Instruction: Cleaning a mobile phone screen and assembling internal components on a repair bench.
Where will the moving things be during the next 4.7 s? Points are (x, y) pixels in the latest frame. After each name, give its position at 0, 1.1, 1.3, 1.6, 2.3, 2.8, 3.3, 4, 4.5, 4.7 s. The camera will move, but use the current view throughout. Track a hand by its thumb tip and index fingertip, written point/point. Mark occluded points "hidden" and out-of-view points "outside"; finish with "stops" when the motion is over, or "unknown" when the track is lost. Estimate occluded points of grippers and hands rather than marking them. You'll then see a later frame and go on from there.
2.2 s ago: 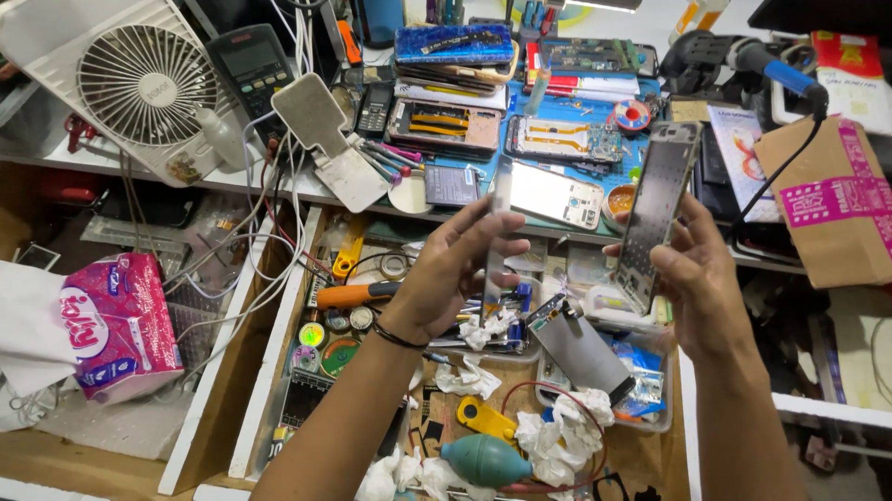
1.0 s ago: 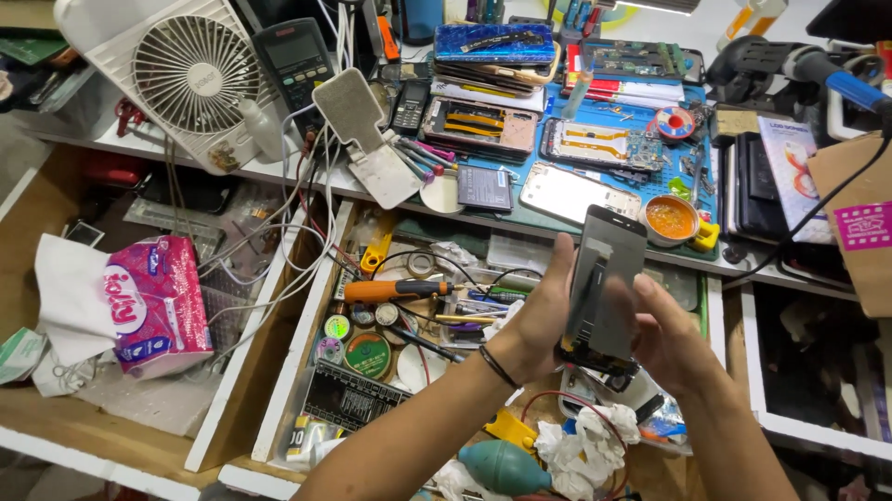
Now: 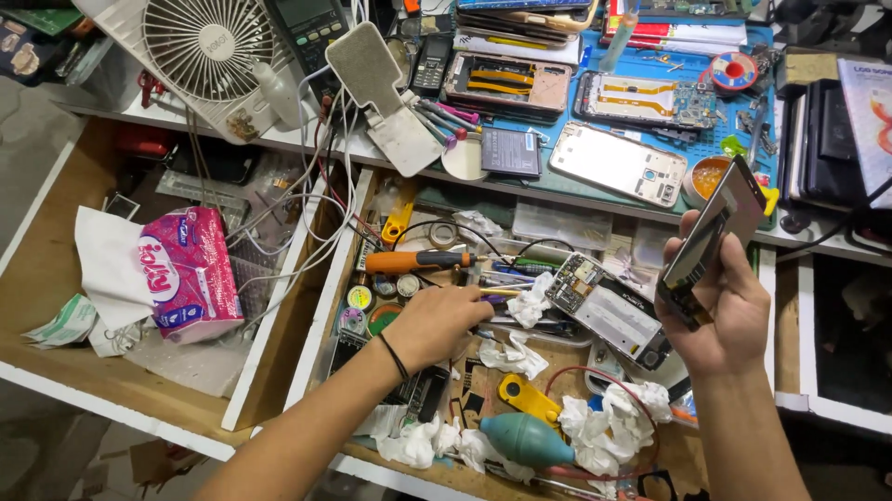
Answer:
black phone screen with long flex cable: (712, 242) (712, 265) (724, 264) (725, 265) (733, 274) (730, 275) (731, 273) (730, 275) (730, 277) (735, 283)
curved metal tweezers: hidden hidden hidden (515, 257) (622, 318) (624, 308) (628, 307) (624, 307) (607, 300) (634, 282)
left hand: (466, 322)/(474, 323) (496, 332)/(487, 326) (452, 301)/(447, 309) (492, 275)/(507, 269) (616, 327)/(643, 281) (584, 300)/(640, 285) (591, 301)/(644, 285) (589, 301)/(639, 283) (612, 310)/(617, 277) (669, 309)/(673, 303)
right hand: (728, 240)/(704, 218) (727, 262)/(709, 230) (737, 263)/(714, 238) (739, 266)/(716, 241) (752, 276)/(711, 258) (751, 280)/(707, 261) (753, 280)/(709, 262) (753, 282)/(712, 262) (752, 283)/(706, 267) (756, 286)/(689, 280)

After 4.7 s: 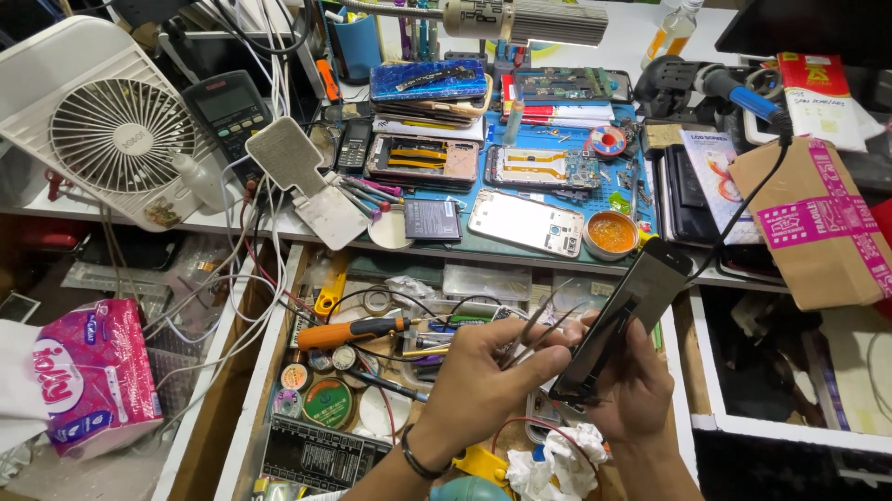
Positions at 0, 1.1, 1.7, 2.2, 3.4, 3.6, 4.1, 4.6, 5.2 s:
black phone screen with long flex cable: (622, 320) (627, 327) (627, 328) (634, 342) (682, 348) (707, 357) (732, 359) (659, 305) (541, 351)
curved metal tweezers: (534, 331) (547, 323) (551, 323) (567, 332) (537, 337) (533, 340) (529, 368) (475, 362) (434, 450)
left hand: (564, 353)/(569, 346) (574, 351)/(582, 354) (572, 350)/(569, 360) (589, 367)/(583, 384) (567, 370)/(560, 380) (562, 367)/(553, 380) (551, 380)/(525, 393) (475, 398)/(479, 356) (457, 368)/(486, 332)
right hand: (638, 321)/(586, 321) (640, 331)/(600, 322) (636, 334)/(590, 333) (646, 347)/(595, 365) (684, 338)/(688, 327) (709, 344)/(725, 335) (732, 355)/(747, 343) (671, 307)/(652, 300) (561, 331)/(519, 326)

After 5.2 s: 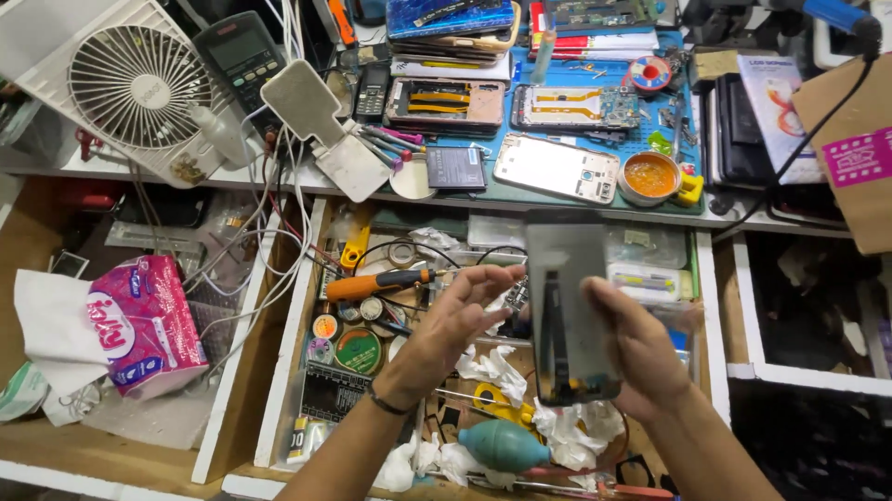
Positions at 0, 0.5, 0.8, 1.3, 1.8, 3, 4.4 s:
black phone screen with long flex cable: (571, 306) (511, 303) (496, 285) (420, 247) (423, 278) (433, 294) (483, 319)
white-edged phone midframe: (521, 299) (538, 304) (545, 306) (555, 309) (570, 318) (652, 293) (640, 290)
left hand: (484, 321)/(514, 287) (459, 297)/(557, 241) (463, 292)/(534, 235) (403, 256)/(419, 196) (395, 287)/(422, 214) (402, 300)/(448, 230) (441, 301)/(534, 286)
right hand: (594, 286)/(548, 281) (545, 268)/(530, 283) (555, 252)/(508, 286) (564, 348)/(557, 266) (587, 358)/(581, 285) (660, 313)/(628, 270) (657, 297)/(611, 263)

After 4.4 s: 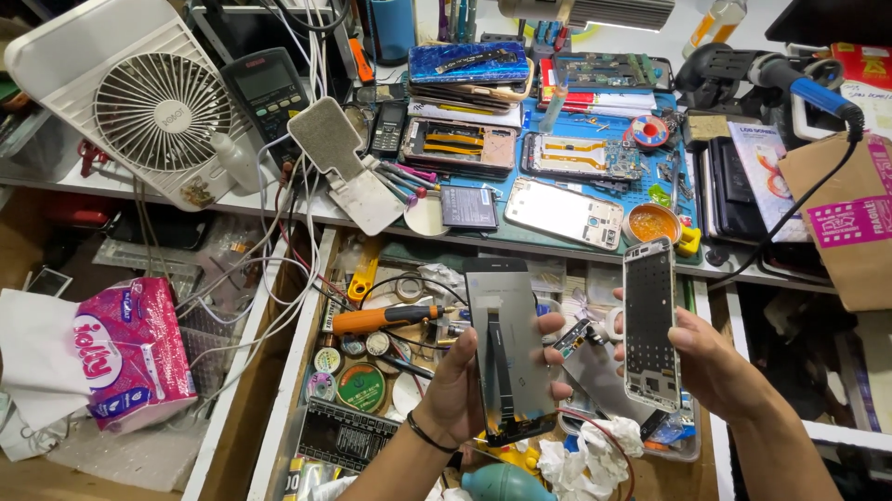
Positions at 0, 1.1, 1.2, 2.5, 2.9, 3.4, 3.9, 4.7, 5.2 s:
black phone screen with long flex cable: (509, 349) (614, 318) (622, 323) (648, 325) (649, 319) (671, 310) (670, 314) (668, 308) (663, 298)
white-edged phone midframe: (651, 324) (699, 334) (706, 335) (690, 325) (689, 323) (694, 322) (693, 319) stops
left hand: (469, 331)/(556, 318) (640, 375)/(604, 303) (646, 384)/(610, 307) (676, 366)/(631, 290) (683, 355)/(634, 284) (698, 349)/(652, 276) (695, 351)/(655, 279) (695, 349)/(652, 271) (689, 329)/(650, 267)
right hand: (672, 333)/(620, 297) (717, 377)/(657, 280) (719, 376)/(663, 281) (682, 369)/(655, 319) (681, 357)/(662, 304) (664, 364)/(648, 302) (662, 362)/(647, 305) (654, 369)/(652, 312) (671, 359)/(652, 299)

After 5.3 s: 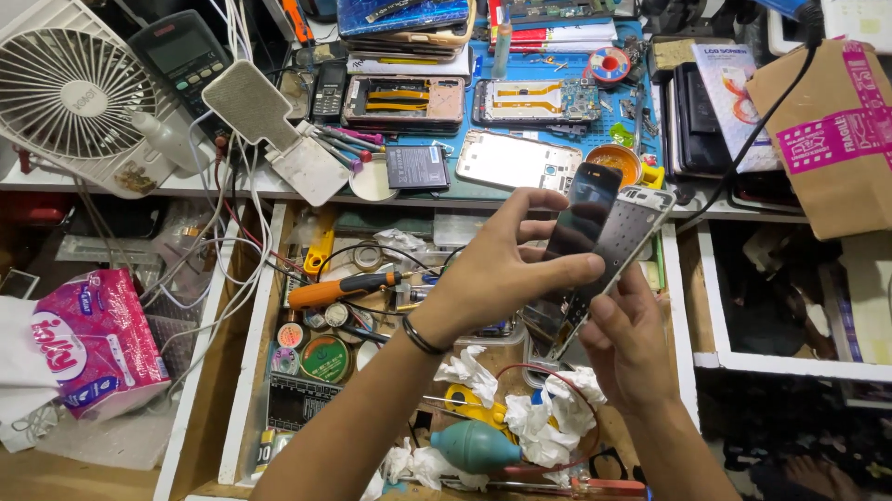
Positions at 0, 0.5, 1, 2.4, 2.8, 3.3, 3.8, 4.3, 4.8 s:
black phone screen with long flex cable: (576, 244) (574, 222) (598, 229) (739, 270) (701, 265) (704, 264) (705, 264) (710, 263) (756, 249)
white-edged phone midframe: (616, 262) (604, 233) (620, 234) (746, 280) (706, 273) (708, 271) (710, 271) (714, 270) (762, 257)
grey-backed phone screen with short flex cable: hidden (568, 340) (568, 340) (560, 319) (480, 282) (440, 277) (438, 288) (457, 301) (494, 308)
left hand: (593, 268)/(570, 211) (584, 206)/(564, 189) (612, 231)/(586, 167) (516, 343)/(551, 243) (468, 346)/(365, 239) (466, 340)/(338, 247) (475, 355)/(345, 263) (473, 362)/(333, 250) (466, 379)/(335, 263)
right hand: (596, 300)/(592, 241) (598, 252)/(591, 217) (602, 264)/(591, 222) (736, 308)/(693, 254) (726, 280)/(684, 234) (744, 256)/(693, 225) (743, 252)/(696, 216) (735, 273)/(698, 215) (772, 279)/(719, 208)

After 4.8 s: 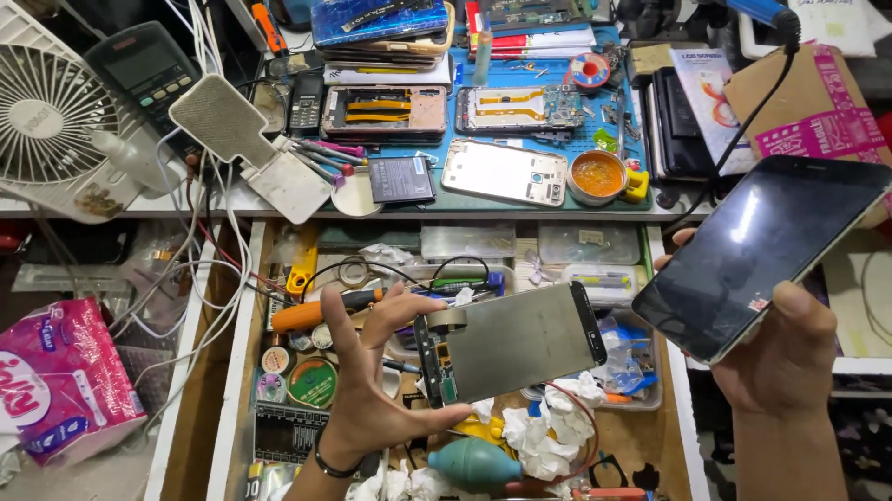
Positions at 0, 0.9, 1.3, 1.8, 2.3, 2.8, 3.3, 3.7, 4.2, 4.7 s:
black phone screen with long flex cable: (760, 257) (769, 265) (742, 263) (746, 261) (609, 282) (582, 286) (584, 276) (596, 255) (624, 260) (689, 262)
white-edged phone midframe: (767, 266) (777, 274) (749, 272) (754, 270) (619, 288) (592, 290) (605, 281) (615, 264) (636, 268) (696, 270)
grey-backed phone screen with short flex cable: (511, 342) (573, 376) stops
left hand: (471, 402)/(329, 292) (539, 374)/(529, 254) (506, 334)/(501, 288) (518, 400)/(544, 260) (596, 376)/(586, 240) (576, 374)/(576, 250) (575, 361)/(571, 240) (587, 342)/(581, 220) (602, 336)/(592, 215) (488, 339)/(519, 305)
right hand: (781, 289)/(718, 215) (788, 301)/(718, 223) (761, 297)/(693, 226) (761, 294)/(690, 230) (603, 332)/(587, 261) (576, 344)/(572, 259) (588, 335)/(578, 248) (597, 319)/(582, 229) (617, 315)/(610, 244) (677, 303)/(659, 240)

